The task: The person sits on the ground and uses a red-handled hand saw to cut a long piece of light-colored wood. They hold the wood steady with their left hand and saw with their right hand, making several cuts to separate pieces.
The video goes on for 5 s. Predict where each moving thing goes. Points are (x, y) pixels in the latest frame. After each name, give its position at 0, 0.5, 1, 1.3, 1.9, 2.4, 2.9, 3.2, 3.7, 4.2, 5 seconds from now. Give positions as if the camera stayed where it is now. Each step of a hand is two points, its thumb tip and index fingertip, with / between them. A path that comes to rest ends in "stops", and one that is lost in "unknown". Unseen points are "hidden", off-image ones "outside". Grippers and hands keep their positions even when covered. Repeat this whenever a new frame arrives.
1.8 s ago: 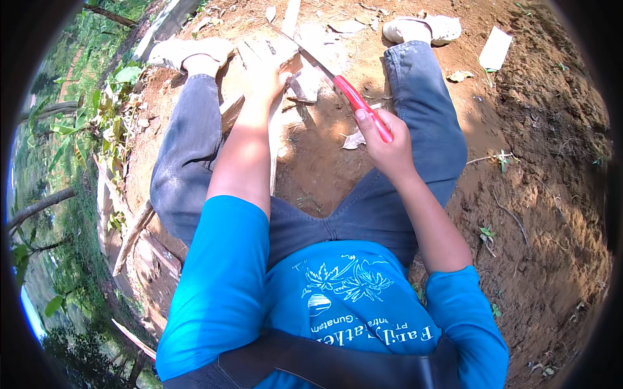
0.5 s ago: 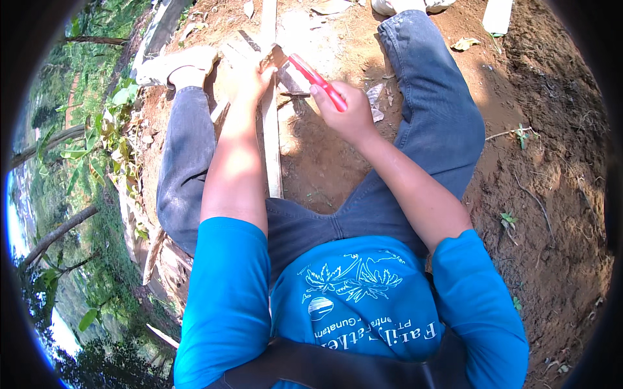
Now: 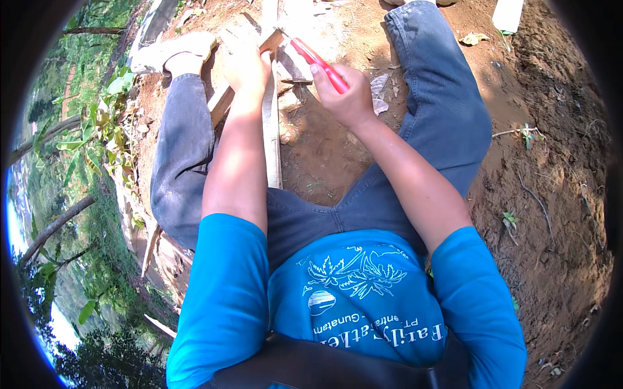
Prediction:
red-handled hand saw: (291, 42) (280, 43) (312, 73) (291, 52) (301, 57) (330, 23) (357, 55) (349, 72) stops
long light wooden plank: (220, 99) (212, 107) (207, 92) (216, 89) (206, 89) (204, 97) (211, 126) (208, 132) (176, 180) (176, 180) (232, 109)
left hand: (267, 54)/(252, 50) (259, 63)/(248, 55) (261, 56)/(245, 44) (262, 57)/(244, 49) (258, 55)/(239, 48) (260, 57)/(249, 47) (288, 76)/(268, 60) (270, 92)/(259, 75) (154, 147)/(147, 136) unknown
right hand: (317, 75)/(330, 94) (304, 75)/(315, 89) (343, 117)/(356, 134) (315, 97)/(325, 110) (325, 90)/(339, 107) (350, 66)/(356, 82) (335, 124)/(344, 111) outside outside outside (323, 42)/(325, 40)

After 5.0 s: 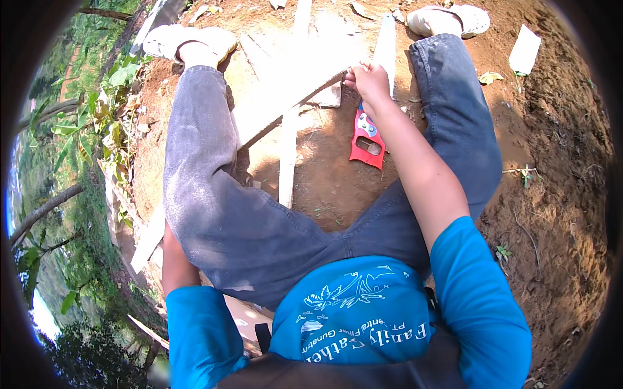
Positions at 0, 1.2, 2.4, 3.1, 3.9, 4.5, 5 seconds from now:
long light wooden plank: (248, 119) hidden hidden (245, 134) (245, 114) (251, 107) (250, 104)
short wooden offcut: (327, 89) (359, 121) (339, 53) (349, 49) (346, 36) (354, 29) (356, 29)
right hand: (354, 64)/(355, 62) (381, 149)/(370, 145) (323, 95)/(322, 95) (330, 99)/(325, 99) (326, 171)/(318, 168) (323, 177)/(317, 177) (322, 176)/(316, 176)

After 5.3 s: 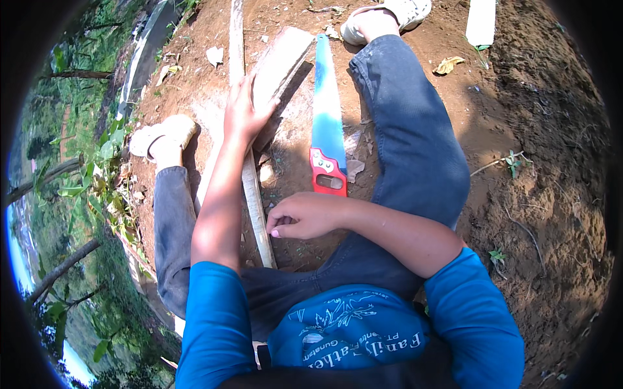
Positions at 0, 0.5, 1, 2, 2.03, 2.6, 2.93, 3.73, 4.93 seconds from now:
red-handled hand saw: (327, 117) (327, 117) (327, 117) (327, 117) (327, 117) (328, 127) (366, 140) (257, 134) (262, 131)
long light wooden plank: (206, 180) (211, 202) (221, 172) (222, 160) (223, 159) (221, 162) (219, 165) (213, 176) (210, 181)
short wooden offcut: (279, 70) (266, 80) (260, 85) (248, 100) stops
left hand: (275, 101)/(251, 73) (223, 162)/(191, 140) (234, 180)/(215, 153) (233, 158)/(224, 144) (233, 158)/(224, 144) (237, 154)/(230, 142) (238, 150)/(228, 138) (238, 122)/(221, 118) (234, 123)/(221, 118)
right hand: (275, 235)/(274, 231) (278, 150)/(284, 153) (262, 104)/(271, 107) (279, 121)/(292, 123) (284, 131)/(298, 132) (334, 193)/(334, 175) (387, 183)/(380, 189) (280, 173)/(297, 179) (287, 168)/(305, 173)

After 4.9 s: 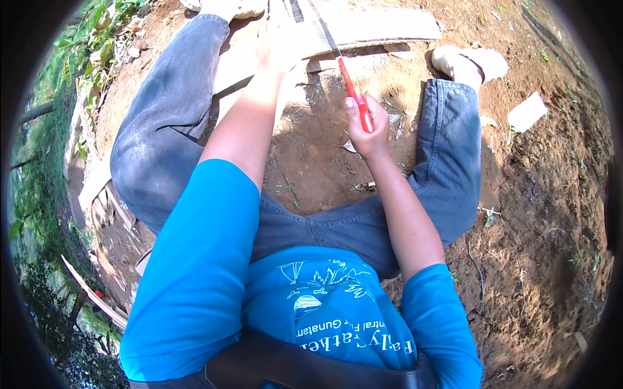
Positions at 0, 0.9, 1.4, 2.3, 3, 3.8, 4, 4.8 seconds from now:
red-handled hand saw: (339, 56) (346, 93) (337, 45) (330, 47) (334, 50) (330, 53) (338, 70) (346, 83)
right hand: (346, 99)/(354, 115) (351, 144)/(355, 154) (351, 91)/(353, 109) (341, 88)/(345, 106) (345, 93)/(349, 105) (341, 97)/(347, 112) (349, 116)/(354, 130) (339, 135)/(349, 151)

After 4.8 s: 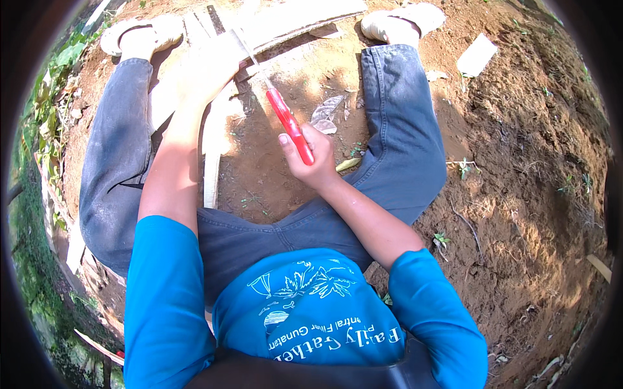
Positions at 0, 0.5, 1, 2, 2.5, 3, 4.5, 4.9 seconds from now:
red-handled hand saw: (268, 86) (276, 89) (251, 42) (253, 43) (258, 45) (280, 74) (251, 37) (278, 75)
left hand: (234, 62)/(227, 53) (236, 60)/(228, 48) (240, 56)/(231, 44) (240, 55)/(232, 42) (242, 53)/(234, 41) (236, 56)/(228, 42) (229, 53)/(219, 40) (225, 52)/(215, 39)
right hand: (281, 137)/(297, 149) (289, 139)/(298, 149) (263, 76)/(265, 77) (264, 79)/(270, 87) (274, 80)/(277, 85) (295, 120)/(299, 124) (267, 72)/(268, 75) (294, 118)/(299, 125)

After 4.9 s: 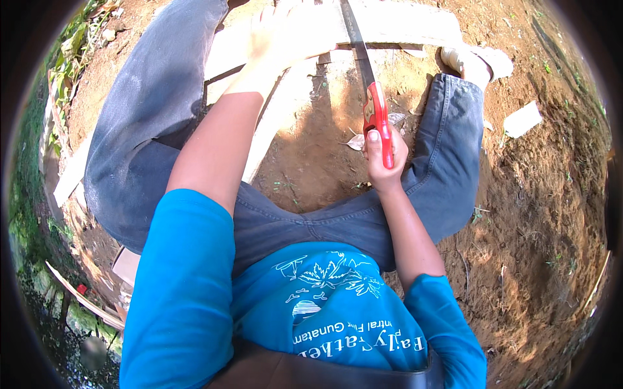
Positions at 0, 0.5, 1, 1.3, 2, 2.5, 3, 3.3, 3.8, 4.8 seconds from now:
red-handled hand saw: (369, 78) (356, 39) (357, 25) (352, 23) (362, 30) (359, 40) (359, 109) (386, 110) (401, 114) (377, 101)
long light wooden plank: (229, 53) (237, 48) (236, 43) (236, 43) (236, 43) (233, 46) (233, 48) (228, 49) (230, 48) hidden
left hand: (313, 25)/(307, 7) (317, 33)/(312, 15) (79, 209)/(48, 167) (184, 285)/(152, 283) (204, 58)/(193, 24) (308, 20)/(296, 6) (313, 18)/(303, 6) (310, 19)/(299, 4) (315, 24)/(303, 6) unknown
right hand: (370, 128)/(369, 134) (356, 88)/(356, 90) (374, 73)/(369, 74) (373, 67)/(370, 75) (357, 79)/(358, 79) (358, 93)/(358, 96) (363, 171)/(370, 179) (389, 170)/(387, 175) (412, 179)/(403, 186) (376, 158)/(376, 169)

